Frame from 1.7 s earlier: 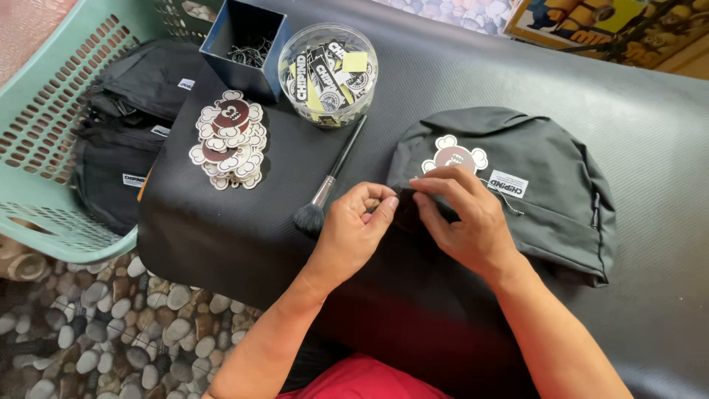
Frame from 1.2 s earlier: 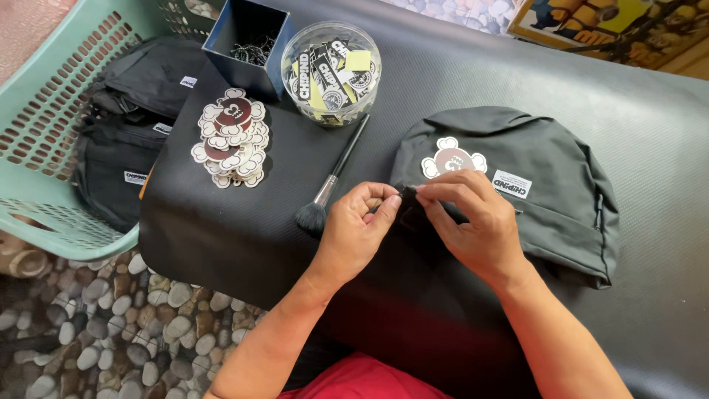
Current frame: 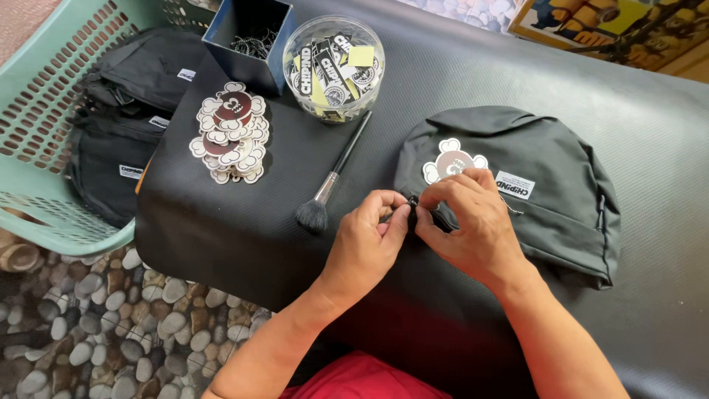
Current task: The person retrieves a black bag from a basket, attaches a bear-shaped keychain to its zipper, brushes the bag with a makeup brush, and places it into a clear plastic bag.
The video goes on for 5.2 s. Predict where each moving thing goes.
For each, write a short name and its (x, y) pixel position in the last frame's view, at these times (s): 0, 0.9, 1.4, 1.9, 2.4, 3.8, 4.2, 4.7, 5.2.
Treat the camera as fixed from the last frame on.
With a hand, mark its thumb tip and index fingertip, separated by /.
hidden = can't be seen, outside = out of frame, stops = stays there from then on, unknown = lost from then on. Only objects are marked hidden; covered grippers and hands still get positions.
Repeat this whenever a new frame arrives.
left hand: (408, 208)/(407, 206) (403, 214)/(401, 209) (392, 208)/(397, 213) (397, 213)/(402, 213) (392, 210)/(395, 214) (393, 217)/(394, 208) (403, 215)/(396, 211) (402, 212)/(395, 212) (395, 210)/(389, 215)
right hand: (421, 205)/(423, 204) (412, 206)/(414, 201) (406, 211)/(410, 203) (410, 213)/(409, 210) (409, 217)/(407, 209) (403, 220)/(408, 216) (404, 220)/(409, 213) (411, 216)/(410, 204) (467, 208)/(485, 174)

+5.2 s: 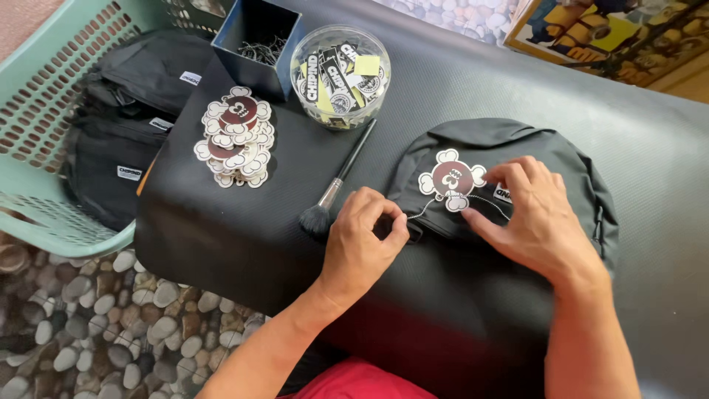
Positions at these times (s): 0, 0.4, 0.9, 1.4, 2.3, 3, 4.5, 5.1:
brown and white bear-shaped keychain: (452, 178) (442, 192) (443, 197) (435, 193) (450, 193) stops
left hand: (400, 217)/(394, 221) (410, 204)/(402, 209) (460, 155)/(453, 160) (451, 142)/(449, 146) (467, 150)/(463, 158) (462, 169)/(461, 162) (467, 158)/(461, 156) (459, 160)/(453, 162)
right hand: (470, 216)/(488, 184) (477, 205)/(483, 202) (468, 191)/(464, 188) (458, 171)/(464, 149) (459, 164)/(466, 147) (459, 160)/(464, 148) (470, 154)/(484, 134) (475, 154)/(484, 123)

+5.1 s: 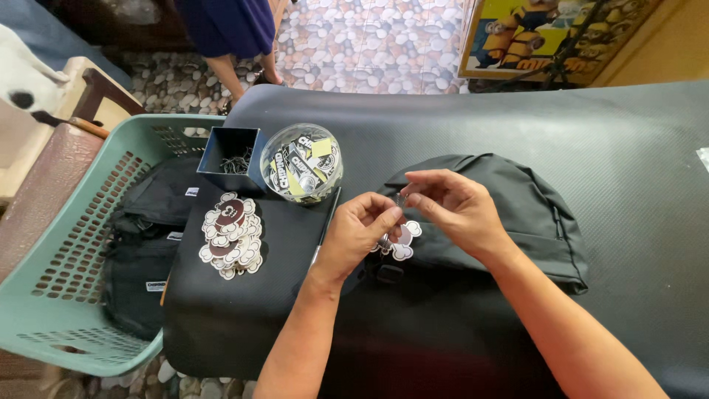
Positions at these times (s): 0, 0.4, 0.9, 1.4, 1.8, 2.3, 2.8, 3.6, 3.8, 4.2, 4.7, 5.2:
black zippered bag: (485, 223) (485, 223) (485, 223) (485, 223) (485, 223) (482, 220) (468, 225) stops
left hand: (400, 209)/(399, 211) (402, 210)/(401, 213) (407, 221)/(407, 220) (404, 209)/(401, 208) (404, 211)/(405, 210) (411, 222)/(408, 214) (380, 230)/(376, 227) (390, 234)/(383, 231) (392, 233)/(382, 230) (393, 236)/(385, 232) stops
right hand: (409, 201)/(408, 176) (407, 205)/(402, 180) (408, 212)/(402, 204) (413, 198)/(408, 188) (407, 211)/(403, 207) (422, 197)/(427, 194) (406, 244)/(400, 248) (396, 238)/(380, 221) (396, 240)/(380, 223) (395, 240)/(380, 228) (392, 242)/(380, 230) (396, 238)/(392, 223)

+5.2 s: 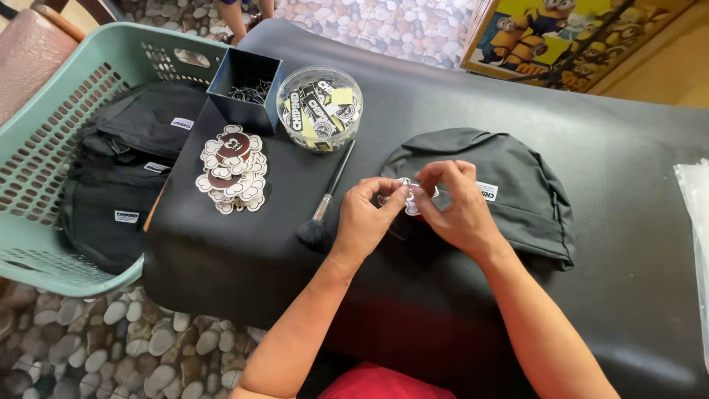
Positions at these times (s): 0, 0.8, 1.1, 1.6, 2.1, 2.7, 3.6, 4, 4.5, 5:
right hand: (416, 193)/(418, 176) (415, 189)/(409, 179) (416, 193)/(410, 188) (416, 184)/(417, 171) (412, 187)/(416, 180) (409, 195)/(413, 190) stops

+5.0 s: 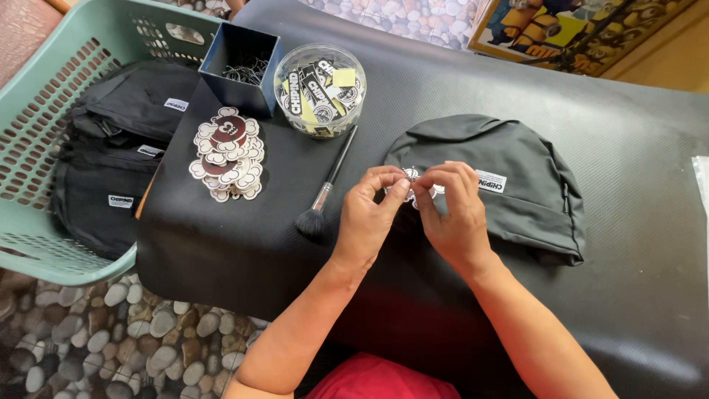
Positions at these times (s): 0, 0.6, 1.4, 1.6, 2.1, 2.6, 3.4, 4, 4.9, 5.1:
brown and white bear-shaped keychain: (415, 190) (414, 191) (416, 191) (415, 192) (415, 192) (416, 195) (412, 199) (409, 201) stops
left hand: (406, 183)/(409, 185) (405, 184)/(407, 184) (408, 185)/(408, 187) (408, 187)/(407, 187) (415, 196)/(413, 188) (418, 195)/(418, 189) (422, 193)/(415, 191) (424, 192)/(418, 186) (419, 192)/(415, 186) (418, 190)/(417, 184)
right hand: (415, 182)/(422, 180) (410, 186)/(416, 183) (416, 184)/(421, 185) (414, 185)/(419, 184) (422, 186)/(425, 184) (427, 190)/(427, 190) (427, 187)/(428, 188) (427, 185)/(426, 186) (431, 181)/(429, 185) (432, 178)/(428, 182)

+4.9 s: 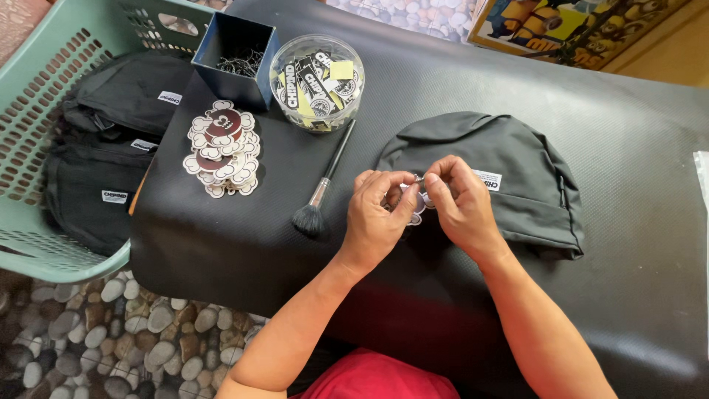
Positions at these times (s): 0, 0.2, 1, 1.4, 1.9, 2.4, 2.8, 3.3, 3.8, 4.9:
black zippered bag: (484, 181) (484, 181) (484, 181) (484, 181) (484, 181) (484, 181) (484, 181) (484, 181) (479, 186) (470, 184)
brown and white bear-shaped keychain: (410, 201) (409, 201) (406, 203) (427, 179) (422, 185) stops
black makeup brush: (325, 178) (325, 178) (325, 178) (325, 178) (325, 178) (325, 178) (325, 178) (345, 171) (526, 140) (564, 141)
left hand: (418, 188)/(414, 182) (417, 186)/(416, 180) (408, 192)/(405, 189) (406, 187)/(403, 180) (406, 196)/(401, 188) (422, 198)/(409, 198) (406, 187)/(395, 184) (356, 173)/(349, 165) (437, 142)/(432, 123) (437, 109)/(430, 121)
right hand: (430, 177)/(428, 181) (431, 174)/(428, 178) (423, 194)/(426, 180) (445, 172)/(444, 152) (472, 154)/(479, 140) (437, 182)/(443, 171) (434, 184)/(442, 171) (430, 175)/(440, 160) (576, 130)/(554, 133) (565, 155)/(564, 141)

